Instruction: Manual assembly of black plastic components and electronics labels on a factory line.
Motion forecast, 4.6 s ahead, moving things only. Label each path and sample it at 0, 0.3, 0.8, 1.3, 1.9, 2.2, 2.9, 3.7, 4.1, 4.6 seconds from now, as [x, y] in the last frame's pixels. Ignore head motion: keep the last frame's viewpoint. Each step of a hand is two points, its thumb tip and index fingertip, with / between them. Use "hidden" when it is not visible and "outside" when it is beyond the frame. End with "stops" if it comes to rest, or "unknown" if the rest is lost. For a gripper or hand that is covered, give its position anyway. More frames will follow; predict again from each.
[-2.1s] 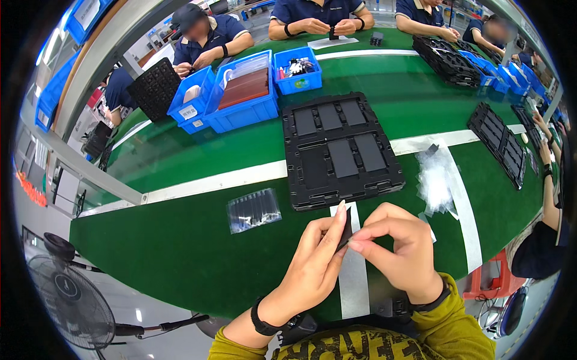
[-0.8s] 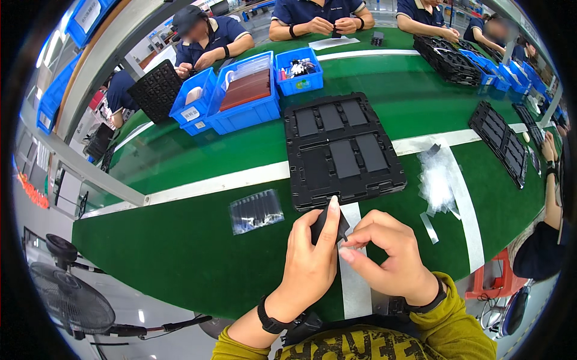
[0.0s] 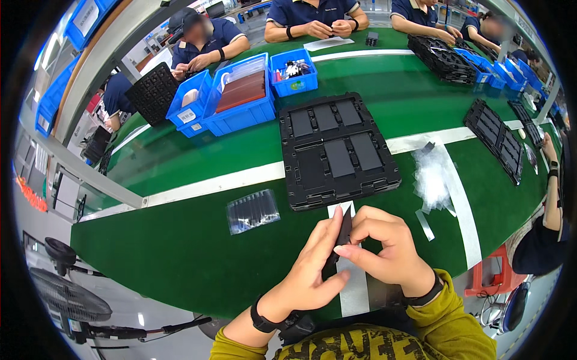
flat black battery: [342, 237] [340, 233] [342, 237] [343, 238] [341, 241] [331, 225] [334, 225] [337, 233] [338, 237] [337, 238]
left hand: [346, 258]/[336, 205] [337, 258]/[339, 209] [343, 255]/[341, 212] [345, 257]/[340, 212] [344, 260]/[336, 215] [333, 239]/[317, 201] [333, 239]/[318, 202] [337, 248]/[326, 210] [340, 253]/[329, 211] [338, 254]/[327, 213]
right hand: [342, 250]/[351, 246] [341, 253]/[349, 248] [348, 256]/[352, 253] [350, 259]/[354, 257] [352, 260]/[352, 258] [348, 247]/[356, 241] [355, 241]/[360, 240] [354, 247]/[357, 246] [352, 253]/[357, 252] [348, 256]/[351, 252]

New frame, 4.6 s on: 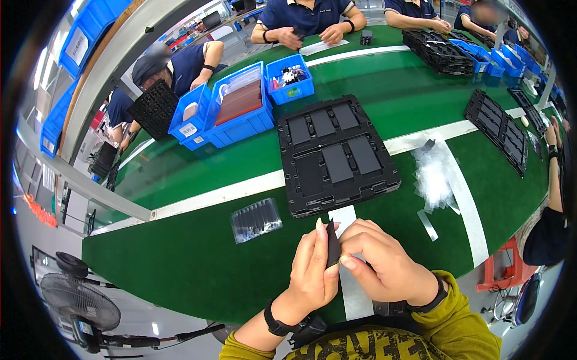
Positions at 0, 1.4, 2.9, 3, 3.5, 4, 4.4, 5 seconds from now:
flat black battery: [333, 245] [313, 256] [324, 254] [321, 257] [328, 249] [325, 251] [316, 272] [298, 256]
left hand: [336, 260]/[321, 220] [303, 262]/[320, 214] [326, 255]/[311, 211] [323, 261]/[321, 219] [302, 257]/[294, 210] [313, 241]/[287, 197] [328, 262]/[287, 196] [312, 243]/[305, 220]
right hand: [344, 262]/[347, 258] [333, 256]/[321, 253] [342, 244]/[337, 253] [337, 251]/[332, 258] [341, 244]/[338, 252] [342, 243]/[340, 249] [330, 259]/[320, 283] [326, 267]/[320, 261]

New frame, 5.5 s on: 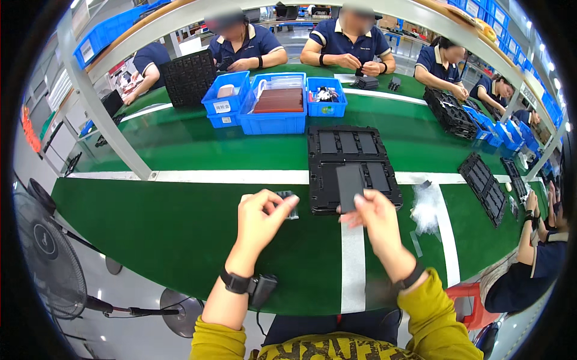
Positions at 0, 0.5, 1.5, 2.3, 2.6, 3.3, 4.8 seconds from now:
flat black battery: [350, 187] [334, 175] stops
clear sheet of black stickers: hidden hidden [277, 203] [268, 193] [317, 203] [336, 232] [342, 251]
clear release film strip: hidden hidden hidden hidden hidden [348, 237] [423, 202]
left hand: [292, 203]/[280, 206] [279, 195]/[279, 194] [284, 211]/[277, 189] [271, 199]/[263, 185] [313, 219]/[311, 195] [333, 233]/[329, 206] [333, 244]/[331, 214]
right hand: [356, 200]/[352, 196] [341, 183]/[344, 180] [368, 211]/[366, 210] [362, 219]/[360, 216] [357, 218]/[353, 211] [350, 235]/[349, 227] [427, 206]/[432, 195]

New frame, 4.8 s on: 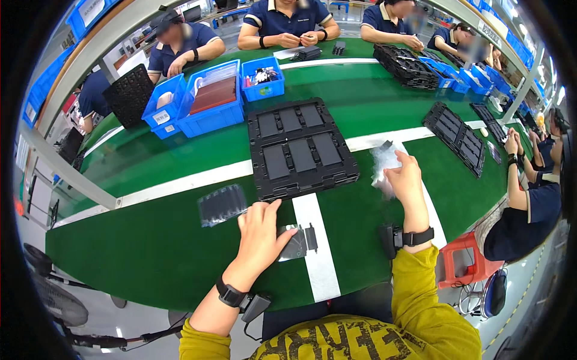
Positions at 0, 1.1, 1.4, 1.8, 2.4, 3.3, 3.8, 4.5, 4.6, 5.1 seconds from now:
flat black battery: [302, 155] [302, 155] [300, 155] [302, 147] [304, 215] [307, 214] [306, 221] [301, 232] [302, 232] [306, 224]
left hand: [291, 233]/[279, 203] [291, 238]/[267, 196] [297, 238]/[270, 193] [287, 225]/[269, 193] [306, 206]/[315, 198] [291, 207]/[308, 189] [272, 192]/[305, 181] [282, 216]/[308, 206] [285, 215]/[310, 205] [301, 226]/[287, 176]
right hand: [389, 170]/[393, 157] [327, 167]/[338, 156] [308, 168]/[325, 155] [315, 159]/[327, 153] [317, 222]/[327, 179] [312, 233]/[321, 183] [311, 238]/[317, 190] [310, 246]/[308, 232] [312, 245]/[309, 232] [334, 229]/[311, 213]

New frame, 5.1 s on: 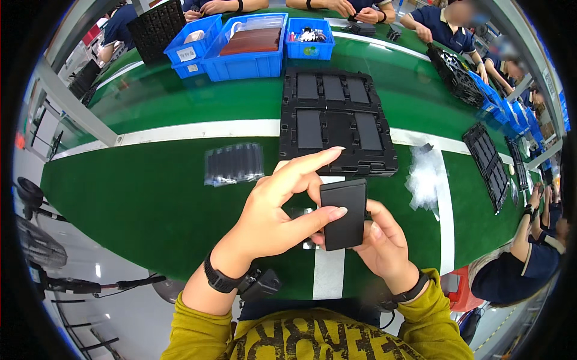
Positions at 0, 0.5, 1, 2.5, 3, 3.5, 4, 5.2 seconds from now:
flat black battery: [343, 214] [372, 213] [357, 234] [356, 233] [355, 232] [356, 231] [354, 229] [372, 257]
clear sheet of black stickers: [305, 229] [305, 229] [305, 229] [305, 229] [305, 229] [305, 229] [302, 221] [322, 262]
black adhesive strip with tabs: [329, 228] [329, 228] [329, 228] [329, 228] [329, 228] [329, 228] [329, 228] [381, 216]
left hand: [335, 214]/[337, 150] [304, 231]/[317, 209] [302, 278]/[322, 250] [299, 282]/[318, 254] unknown
right hand: [371, 227]/[348, 200] [386, 235]/[360, 219] [369, 253]/[358, 238] [368, 252]/[357, 238] [369, 252]/[357, 238] [369, 250]/[358, 236] [369, 247]/[355, 231] [380, 274]/[358, 261]

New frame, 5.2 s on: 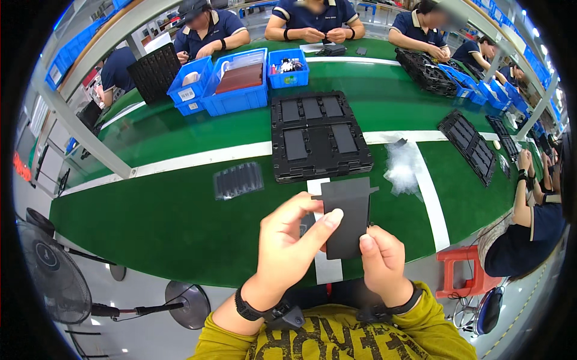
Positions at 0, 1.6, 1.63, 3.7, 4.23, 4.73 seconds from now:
flat black battery: [346, 223] [317, 279] [317, 279] [341, 264] stops
black adhesive strip with tabs: [345, 190] [321, 267] [321, 267] [345, 232] [345, 239] [345, 238]
left hand: [339, 221]/[337, 211] [321, 297]/[324, 274] [321, 299]/[324, 276] [317, 256]/[312, 248] [306, 237]/[299, 251] [323, 251]/[317, 263]
right hand: [361, 241]/[342, 235] [348, 290]/[353, 289] [348, 290]/[353, 290] [355, 259]/[359, 243] unknown

